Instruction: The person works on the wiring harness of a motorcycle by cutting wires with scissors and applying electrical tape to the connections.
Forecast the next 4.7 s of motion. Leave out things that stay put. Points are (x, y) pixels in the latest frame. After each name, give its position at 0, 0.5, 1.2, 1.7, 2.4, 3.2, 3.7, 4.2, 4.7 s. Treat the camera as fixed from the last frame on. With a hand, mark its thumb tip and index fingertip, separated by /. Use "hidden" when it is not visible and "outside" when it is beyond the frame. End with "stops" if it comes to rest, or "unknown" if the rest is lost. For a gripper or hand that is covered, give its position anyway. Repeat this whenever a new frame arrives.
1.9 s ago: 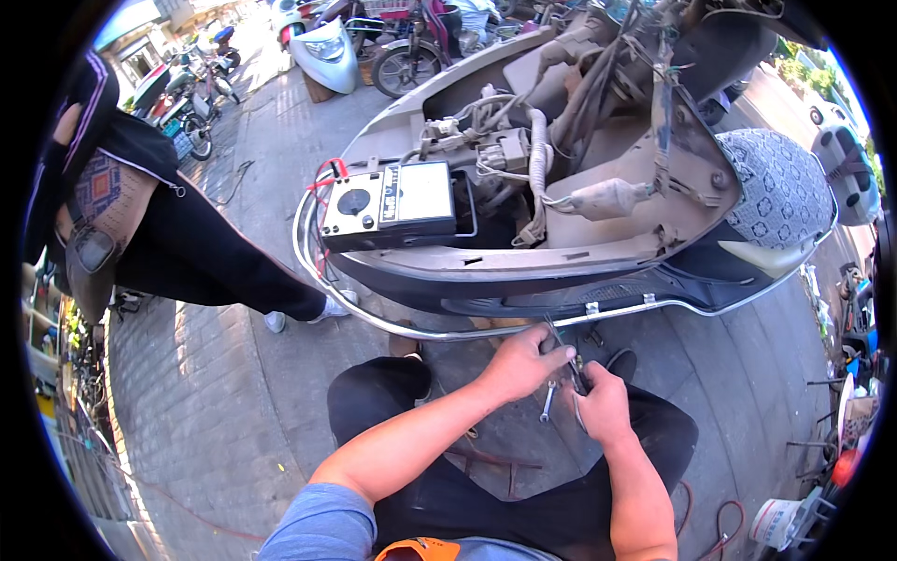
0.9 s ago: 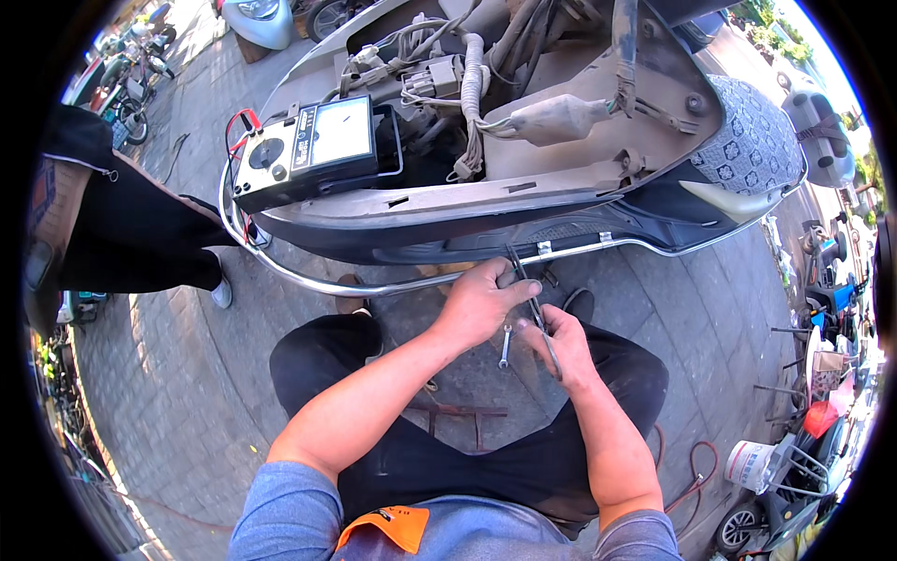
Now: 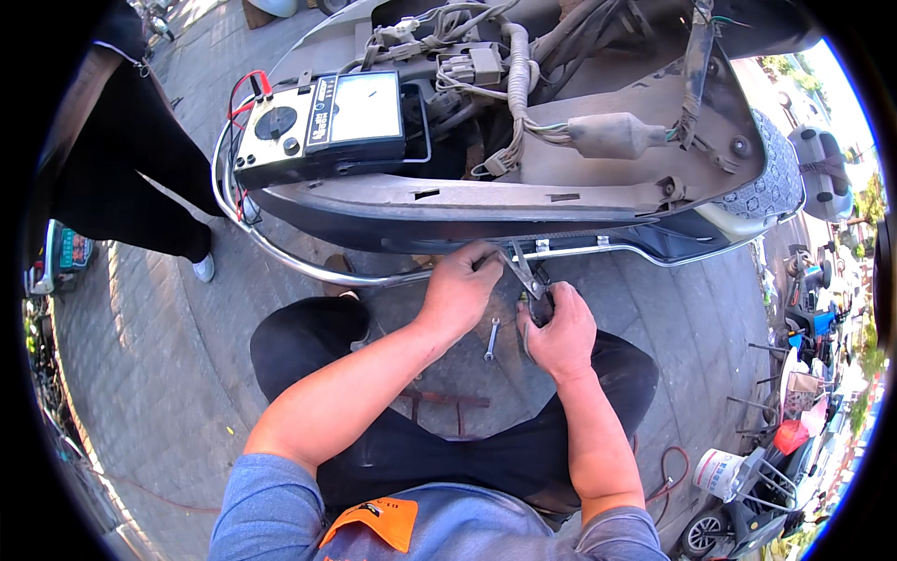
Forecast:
dark metal scissors: (531, 283) (531, 285) (530, 309) (575, 293) hidden hidden (568, 213) stops
short green wire: (498, 255) hidden hidden hidden hidden hidden hidden hidden (679, 24)
left hand: (500, 258)/(501, 261) (506, 255)/(506, 269) (525, 271)/(490, 283) (523, 257)/(492, 273) (541, 303)/(534, 314) (518, 310)/(520, 308) (468, 303)/(479, 302) (558, 330)/(552, 313) (678, 19)/(667, 25)
right hand: (524, 309)/(550, 297) (517, 303)/(538, 308) (504, 318)/(513, 328) (549, 299)/(549, 311) (555, 242)/(566, 238) (595, 248)/(599, 240) (765, 124)/(778, 81) (712, 49)/(715, 44) (713, 53)/(721, 38)

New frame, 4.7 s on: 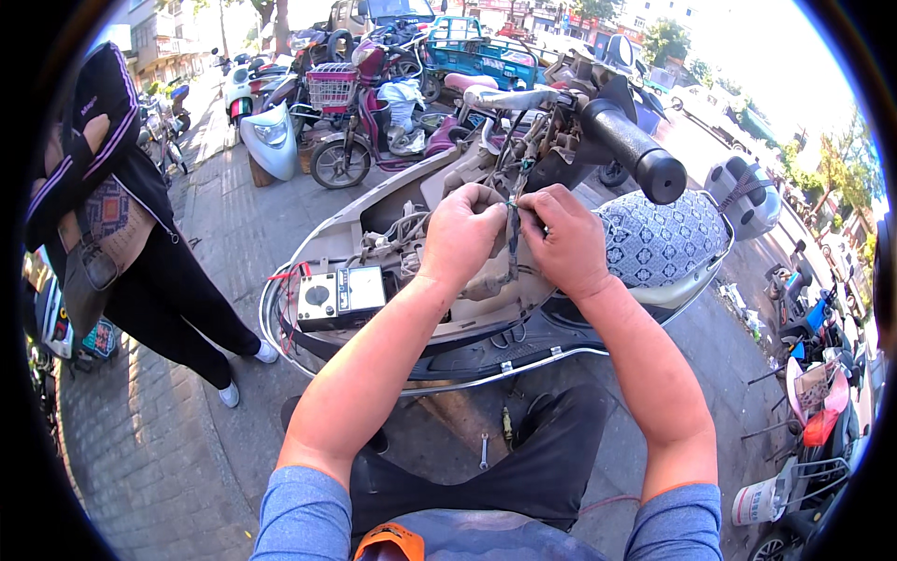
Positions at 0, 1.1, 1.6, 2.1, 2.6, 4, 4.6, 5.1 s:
right hand: (524, 216)/(525, 206) (525, 214)/(534, 207) (535, 210)/(534, 196) (533, 225)/(534, 215) (533, 230)/(524, 219) (520, 220)/(528, 216) (522, 222)/(525, 211) (540, 228)/(535, 220)

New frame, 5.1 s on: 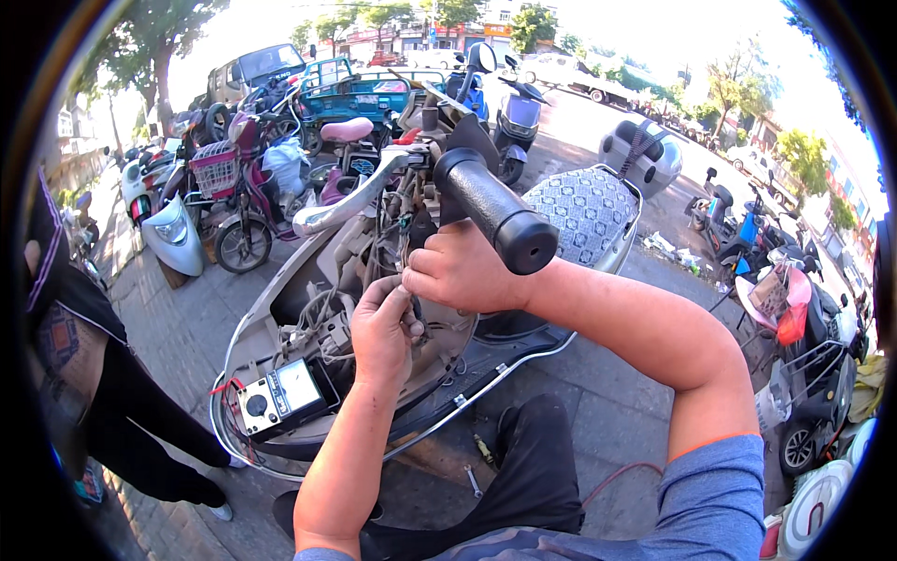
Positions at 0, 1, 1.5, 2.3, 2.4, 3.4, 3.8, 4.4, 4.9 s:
short green wire: hidden (398, 292) (378, 292) (397, 269) (397, 268) hidden hidden hidden hidden
left hand: (401, 284)/(409, 280) (388, 297)/(395, 298) (409, 405)/(407, 393) (429, 483)/(424, 480) (428, 482)/(424, 480) (372, 499)/(367, 501) (354, 513)/(350, 520) (385, 500)/(386, 492) (406, 504)/(410, 498)
right hand: (435, 284)/(427, 279) (411, 287)/(402, 282) (398, 277)/(398, 271) (403, 267)/(399, 259) (402, 266)/(400, 259) (432, 428)/(415, 422) (448, 512)/(446, 506) (435, 541)/(436, 533) (414, 511)/(415, 501)

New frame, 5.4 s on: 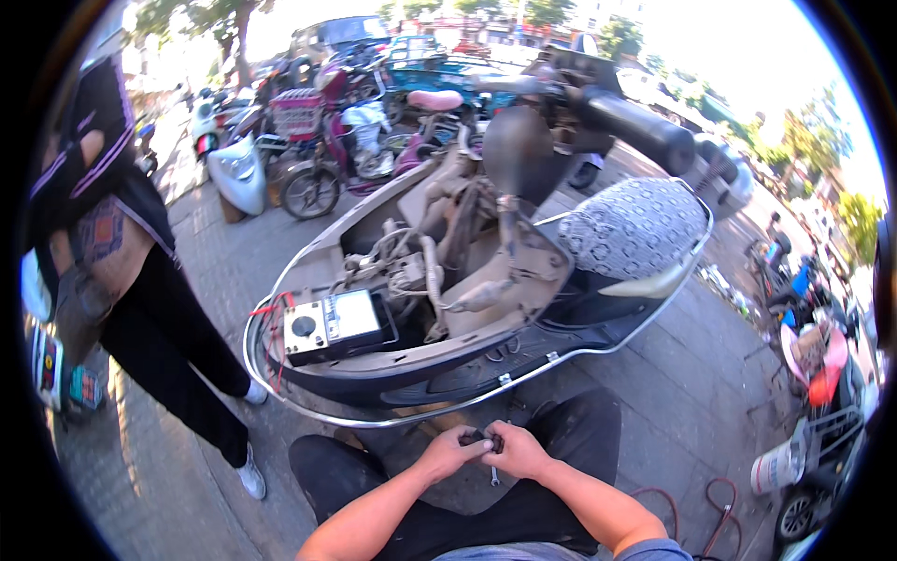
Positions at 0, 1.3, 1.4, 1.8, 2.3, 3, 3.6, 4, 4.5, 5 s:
roll of black electrical tape: (485, 442) (471, 424) (479, 423) (477, 430) (477, 433) (474, 428) (471, 424) (469, 425) (487, 423) (560, 213)
left hand: (488, 443)/(480, 440) (470, 427)/(470, 425) (473, 430)/(475, 427) (477, 440)/(476, 430) (480, 448)/(480, 436) (471, 442)/(472, 433) (468, 439)/(466, 433) (460, 422)/(472, 423) (465, 429)/(478, 417) (479, 206)/(477, 169)
right hand: (481, 458)/(488, 442) (478, 433)/(478, 415) (482, 431)/(483, 415) (487, 434)/(491, 423) (492, 435)/(493, 432) (483, 430)/(487, 424) (476, 434)/(487, 428) (495, 411)/(493, 399) (494, 432)/(497, 414) (556, 223)/(568, 204)

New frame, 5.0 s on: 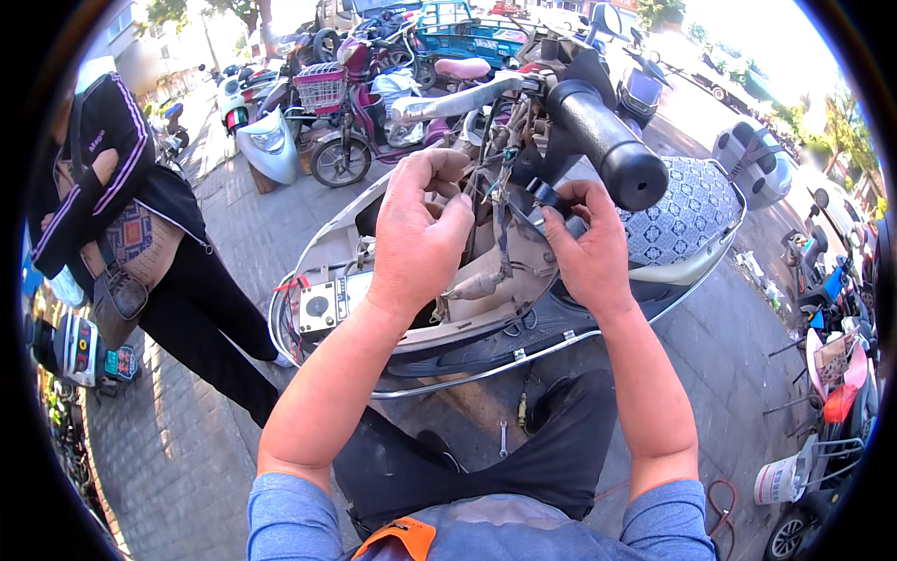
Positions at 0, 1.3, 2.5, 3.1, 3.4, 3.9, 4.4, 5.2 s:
roll of black electrical tape: (555, 205) (525, 191) (509, 206) hidden hidden hidden hidden (484, 205)
left hand: (463, 202)/(462, 163) (501, 177)/(487, 181) (501, 179)/(490, 184) (507, 179)/(508, 173) (502, 189)/(511, 169) (487, 191)/(494, 180) (480, 200)/(495, 186) (494, 201)/(489, 197)
right hand: (550, 215)/(565, 195) (527, 210)/(530, 191) (510, 226)/(511, 201) (482, 208)/(499, 189) (485, 205)/(510, 187) (491, 197)/(493, 171) (501, 183)/(499, 164) (518, 179)/(524, 162)

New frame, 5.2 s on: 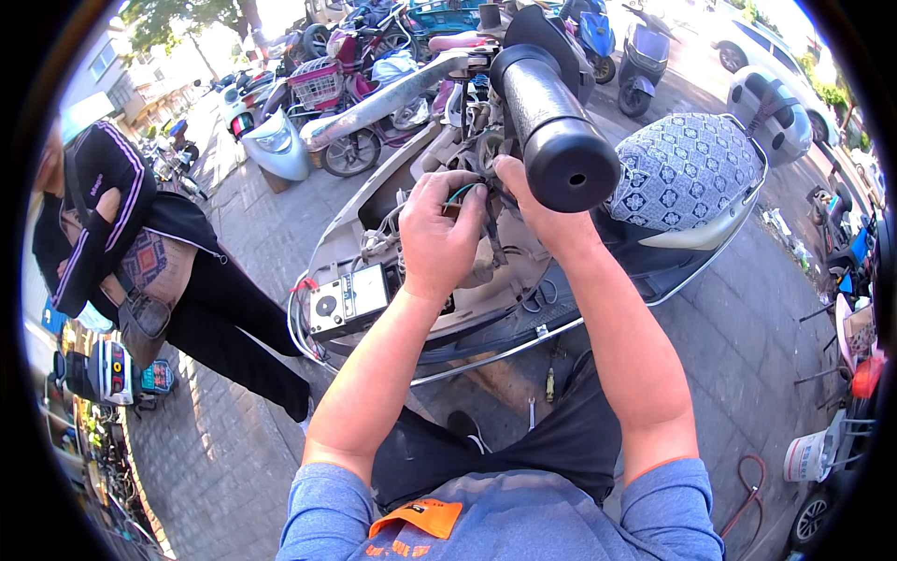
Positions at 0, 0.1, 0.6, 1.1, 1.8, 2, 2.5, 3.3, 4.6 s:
roll of black electrical tape: (467, 194) (463, 192) (477, 196) (448, 185) (437, 184) (444, 183) (436, 174) hidden (452, 200)
left hand: (476, 188)/(472, 184) (473, 185)/(472, 183) (454, 169)/(466, 174) (460, 197)/(464, 172) (434, 206)/(453, 160) (431, 203)/(456, 162) (422, 170)/(445, 155) (459, 222)/(481, 200) (457, 209)/(448, 181)
right hand: (498, 162)/(506, 141) (492, 161)/(507, 141) (464, 216)/(486, 176) (483, 208)/(480, 180) (477, 189)/(477, 181) (482, 187)/(478, 180) (479, 189)/(477, 182) stops

